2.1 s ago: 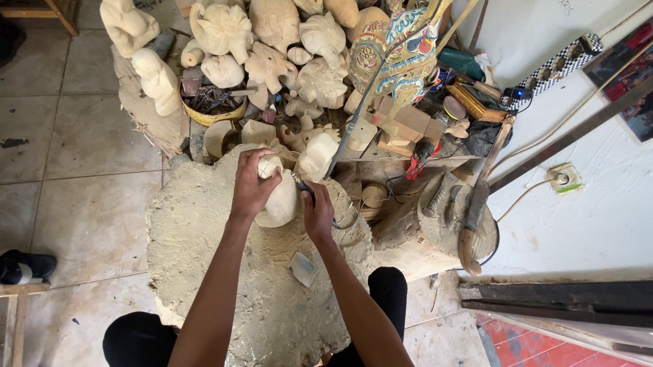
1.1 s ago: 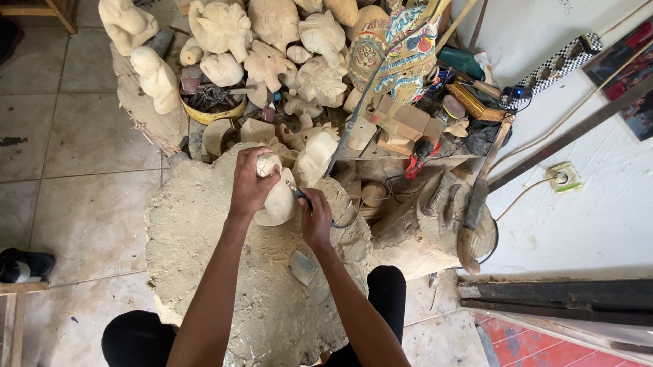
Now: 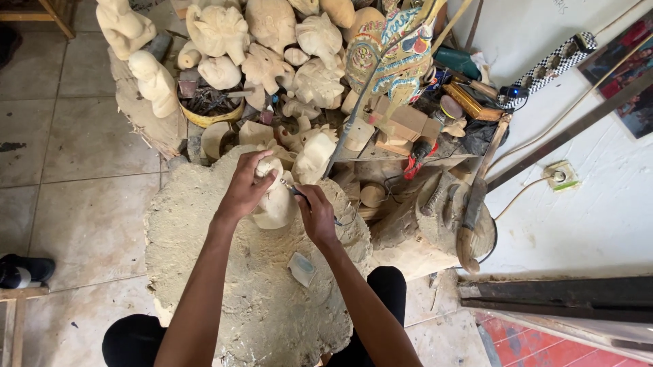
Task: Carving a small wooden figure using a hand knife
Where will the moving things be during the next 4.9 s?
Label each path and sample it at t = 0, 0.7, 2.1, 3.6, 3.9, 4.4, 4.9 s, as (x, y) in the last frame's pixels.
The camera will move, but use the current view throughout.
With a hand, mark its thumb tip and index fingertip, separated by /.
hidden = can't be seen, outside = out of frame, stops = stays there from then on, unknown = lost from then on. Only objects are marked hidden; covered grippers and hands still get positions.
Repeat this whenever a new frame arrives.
dark-handled carving tool: (299, 194) (298, 205) (292, 208) (304, 196) stops
right hand: (298, 194)/(295, 187) (297, 204)/(295, 196) (295, 208)/(291, 199) (301, 195)/(299, 188) stops

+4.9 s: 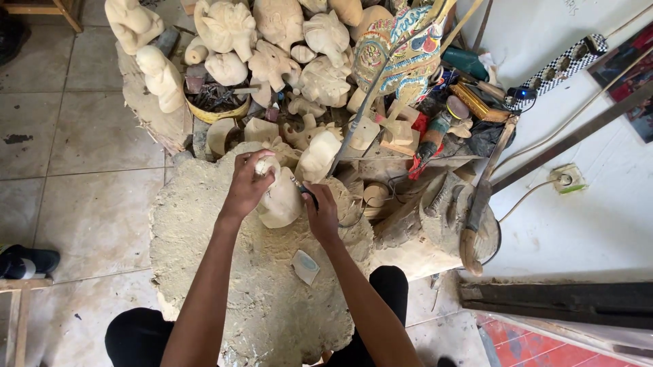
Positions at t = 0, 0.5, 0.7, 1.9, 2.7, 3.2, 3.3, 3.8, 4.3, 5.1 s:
dark-handled carving tool: (307, 193) (308, 195) (309, 192) (306, 199) (306, 198) (306, 201) (302, 205) (307, 195) stops
right hand: (306, 192)/(304, 183) (305, 196)/(305, 187) (305, 192)/(305, 184) (304, 198)/(304, 189) (304, 198)/(304, 189) (303, 202)/(303, 193) (302, 206)/(301, 197) (304, 196)/(304, 186) stops

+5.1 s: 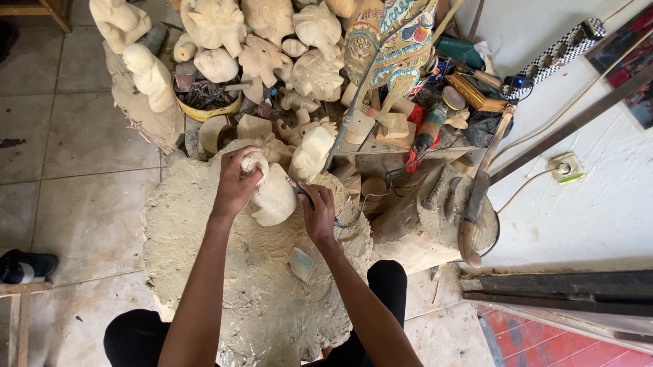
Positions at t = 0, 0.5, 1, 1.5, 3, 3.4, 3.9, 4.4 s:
small pale wooden figure: (270, 192) (273, 192) (272, 192) (271, 192) (277, 185) (276, 190) (284, 185) (284, 183)
left hand: (262, 169)/(260, 150) (269, 172)/(267, 152) (269, 172)/(267, 153) (270, 172)/(268, 152) (299, 174)/(276, 157) (291, 189)/(286, 165) (301, 176)/(280, 158) (297, 179)/(291, 155)

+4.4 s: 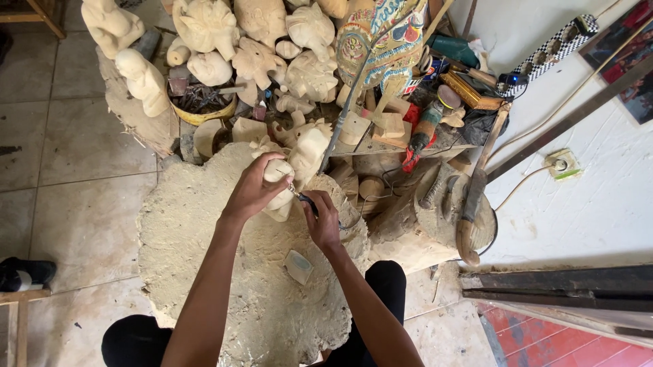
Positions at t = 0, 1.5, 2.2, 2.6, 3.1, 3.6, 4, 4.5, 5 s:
left hand: (291, 182)/(284, 158) (271, 171)/(260, 155) (272, 170)/(263, 154) (271, 168)/(261, 152) (271, 169)/(260, 152) (272, 169)/(262, 152) (276, 169)/(266, 153) (280, 172)/(271, 154) (273, 170)/(263, 152)

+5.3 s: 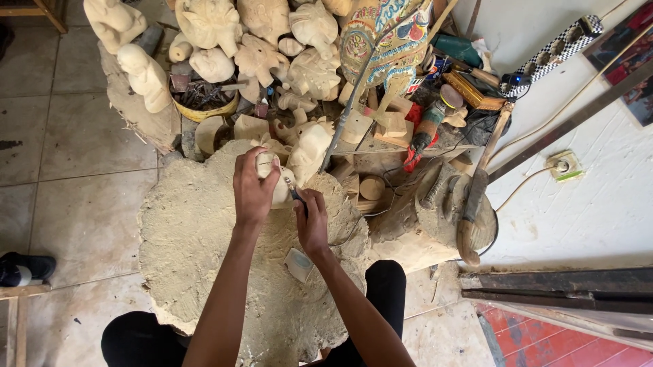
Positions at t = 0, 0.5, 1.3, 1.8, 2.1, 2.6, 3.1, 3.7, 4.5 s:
left hand: (274, 167)/(263, 150) (273, 163)/(262, 149) (275, 168)/(265, 152) (265, 161)/(253, 150) (275, 158)/(250, 148) (292, 175)/(266, 153) (289, 178)/(266, 154) stops

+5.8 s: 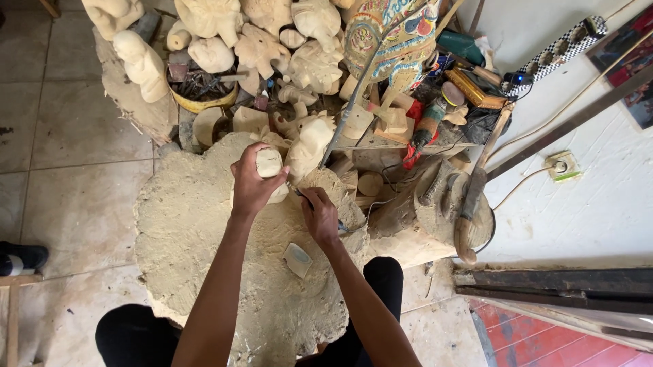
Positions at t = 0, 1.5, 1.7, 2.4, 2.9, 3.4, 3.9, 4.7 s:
dark-handled carving tool: (303, 197) (301, 196) (302, 195) (308, 193) (305, 189) (297, 188) stops
left hand: (289, 172)/(268, 148) (289, 172)/(269, 147) (290, 171)/(269, 147) (291, 167)/(266, 143) (281, 164)/(258, 143) (277, 160)/(255, 143) (275, 160)/(254, 143) (273, 160)/(251, 141)
right hand: (303, 198)/(299, 190) (298, 197)/(296, 190) (299, 198)/(296, 190) (304, 194)/(303, 186) (301, 191)/(302, 179) (291, 189)/(291, 180) stops

